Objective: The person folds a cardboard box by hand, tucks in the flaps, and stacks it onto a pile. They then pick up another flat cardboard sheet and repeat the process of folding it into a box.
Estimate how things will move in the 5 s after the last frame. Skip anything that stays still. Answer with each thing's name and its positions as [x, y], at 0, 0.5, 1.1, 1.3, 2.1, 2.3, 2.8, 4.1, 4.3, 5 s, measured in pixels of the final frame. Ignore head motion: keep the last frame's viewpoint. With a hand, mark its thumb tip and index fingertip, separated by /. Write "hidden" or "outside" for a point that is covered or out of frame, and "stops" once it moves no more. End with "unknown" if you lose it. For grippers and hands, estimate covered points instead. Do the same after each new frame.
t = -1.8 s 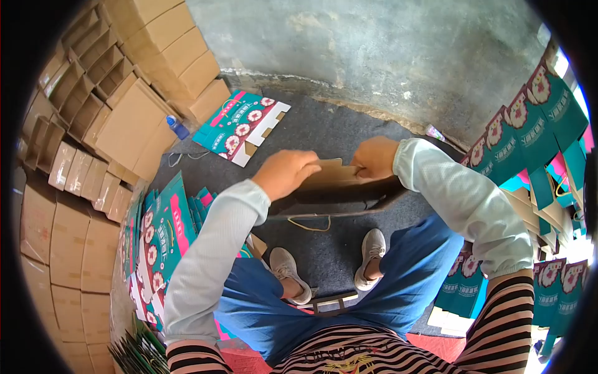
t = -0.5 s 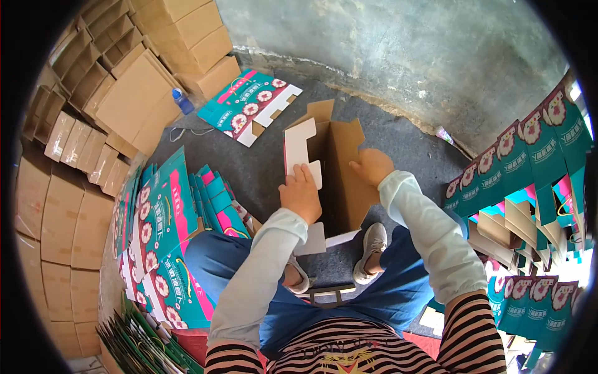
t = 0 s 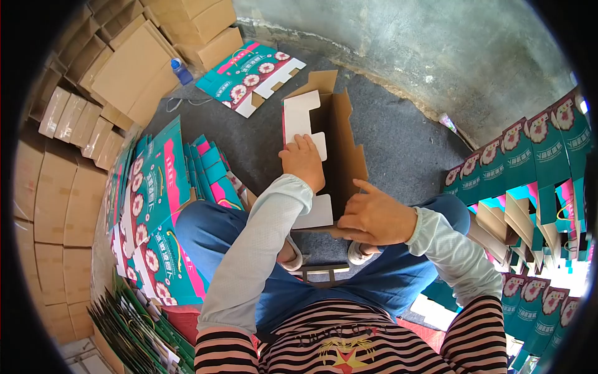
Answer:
teal and pink cardboard gift box: [322, 159] [327, 152] [325, 154] [325, 154] [336, 148] [337, 147] [338, 149] [331, 122] [333, 142] [335, 165]
left hand: [311, 169]/[303, 137] [320, 175]/[308, 155] [351, 212]/[340, 192] [363, 214]/[345, 191] [308, 173]/[298, 161] [314, 174]/[306, 155] [330, 188]/[317, 166] [255, 159]/[266, 157] [261, 164]/[272, 167] [312, 179]/[297, 170]
right hand: [349, 237]/[349, 228] [338, 195]/[342, 174] [319, 93]/[326, 82] [324, 116]/[327, 94] [398, 131]/[397, 128] [370, 159]/[364, 131] [368, 176]/[359, 150] [402, 118]/[388, 128] [392, 140]/[383, 145] [376, 147]/[376, 152]

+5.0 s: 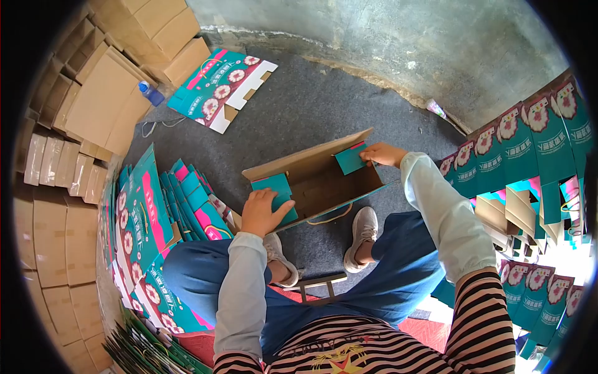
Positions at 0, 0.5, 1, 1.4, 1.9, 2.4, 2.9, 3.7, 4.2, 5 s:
teal and pink cardboard gift box: [316, 182] [319, 189] [323, 185] [325, 192] [314, 196] [313, 194] [313, 195] [323, 191] [323, 190] [322, 138]
left hand: [291, 204]/[275, 194] [255, 207]/[258, 199] [275, 209]/[268, 207] [263, 205]/[258, 207] [278, 207]/[268, 196] [290, 212]/[286, 192] [285, 207]/[268, 176] [285, 206]/[268, 174] [285, 205]/[268, 174] [240, 126]/[234, 119]
right hand: [359, 155]/[360, 159] [373, 171]/[371, 162] [377, 139]/[374, 150] [367, 163]/[366, 154] [358, 187]/[346, 152] [352, 184]/[343, 156] [353, 183]/[344, 154] [366, 186]/[380, 159] [366, 187]/[378, 160] [407, 85]/[403, 82]

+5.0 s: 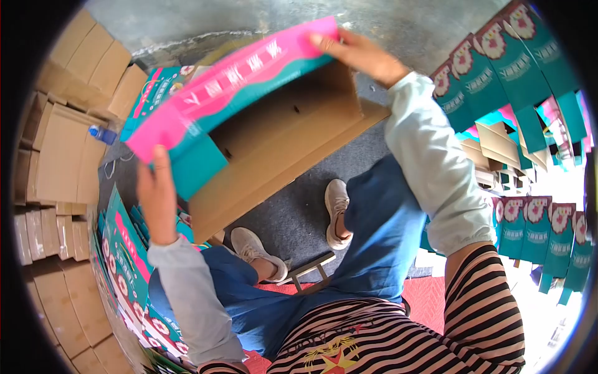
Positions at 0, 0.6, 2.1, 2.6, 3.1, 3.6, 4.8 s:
teal and pink cardboard gift box: [257, 126] [515, 246] [496, 221] stops
tall stack of nested teal boxes: [505, 98] [505, 98] [505, 98] [505, 98] [505, 98] [505, 98] [487, 111]
left hand: [156, 147]/[156, 141] [470, 329]/[493, 329] [452, 257]/[466, 229] [424, 220]/[433, 198] [432, 196]/[440, 182] [437, 217]/[445, 202] [451, 183]/[453, 176]
right hand: [313, 41]/[319, 41] [545, 304]/[550, 284] [430, 273]/[426, 272] [407, 151]/[401, 151] [422, 192]/[418, 196] [405, 143]/[400, 146] [435, 128]/[426, 129]

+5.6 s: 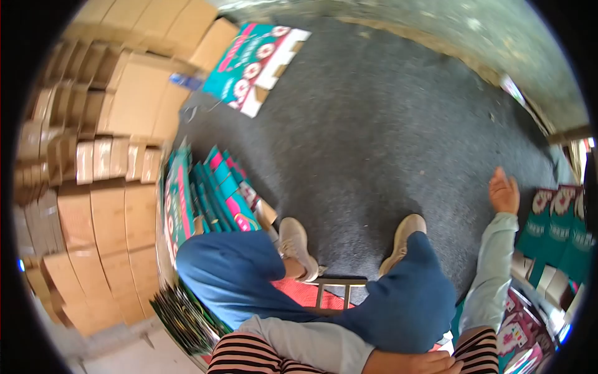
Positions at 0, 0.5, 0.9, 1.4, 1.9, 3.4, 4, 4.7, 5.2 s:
teal and pink cardboard gift box: [178, 201] [178, 201] [177, 205] [163, 191] [211, 180] [301, 186] [314, 179] [245, 169] [289, 201]
left hand: outside/[455, 373] [192, 308]/[181, 300] [191, 245]/[177, 236] [137, 252]/[133, 248] [95, 240]/[93, 223] [261, 238]/[272, 203] [274, 237]/[274, 201] [133, 242]/[143, 217] [233, 252]/[240, 230]
right hand: [508, 178]/[500, 169] [277, 232]/[285, 186] unknown

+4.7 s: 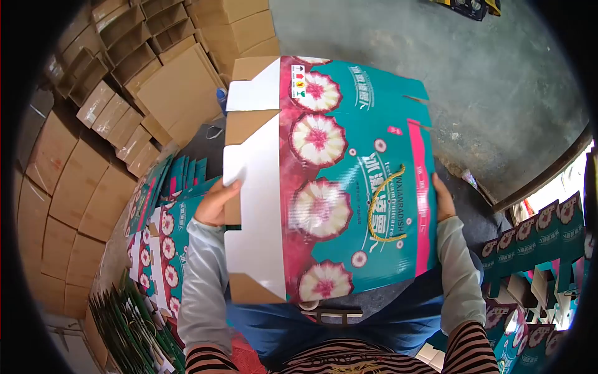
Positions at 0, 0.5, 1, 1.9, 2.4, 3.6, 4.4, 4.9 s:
teal and pink cardboard gift box: [327, 182] [346, 221] [343, 217] [365, 209] [378, 210] [380, 212] [380, 220] [374, 212]
left hand: [237, 182]/[250, 169] [336, 226]/[340, 213] [339, 210]/[335, 199] [345, 218]/[344, 188] [373, 218]/[377, 187] [387, 249]/[376, 224] [399, 272]/[396, 255] [357, 256]/[355, 243]
right hand: [435, 174]/[420, 173] [375, 214]/[377, 195] [356, 230]/[359, 225] [386, 191]/[390, 194] [398, 187]/[402, 180] [385, 215]/[393, 200] [382, 179]/[386, 161] [411, 197]/[424, 192]

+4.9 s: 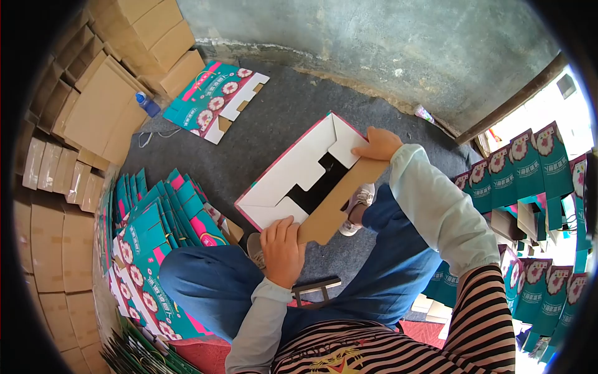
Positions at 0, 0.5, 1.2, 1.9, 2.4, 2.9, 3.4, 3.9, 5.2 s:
teal and pink cardboard gift box: [313, 180] [304, 175] [303, 173] [304, 178] [299, 176] [303, 179] [277, 131] [298, 164] [295, 168]
left hand: [304, 238]/[298, 223] [303, 229]/[286, 208] [311, 224]/[291, 202] [268, 219]/[237, 206] [306, 233]/[296, 205] [232, 208]/[260, 214] [219, 212]/[229, 195] [245, 204]/[248, 201] [244, 196]/[251, 192]
right hand: [356, 150]/[371, 141] [353, 143]/[343, 143] [348, 182]/[332, 154] [350, 154]/[349, 135] [336, 168]/[328, 141] [352, 118]/[346, 139] [379, 103]/[357, 118] [355, 132]/[353, 139] [348, 145]/[350, 145]

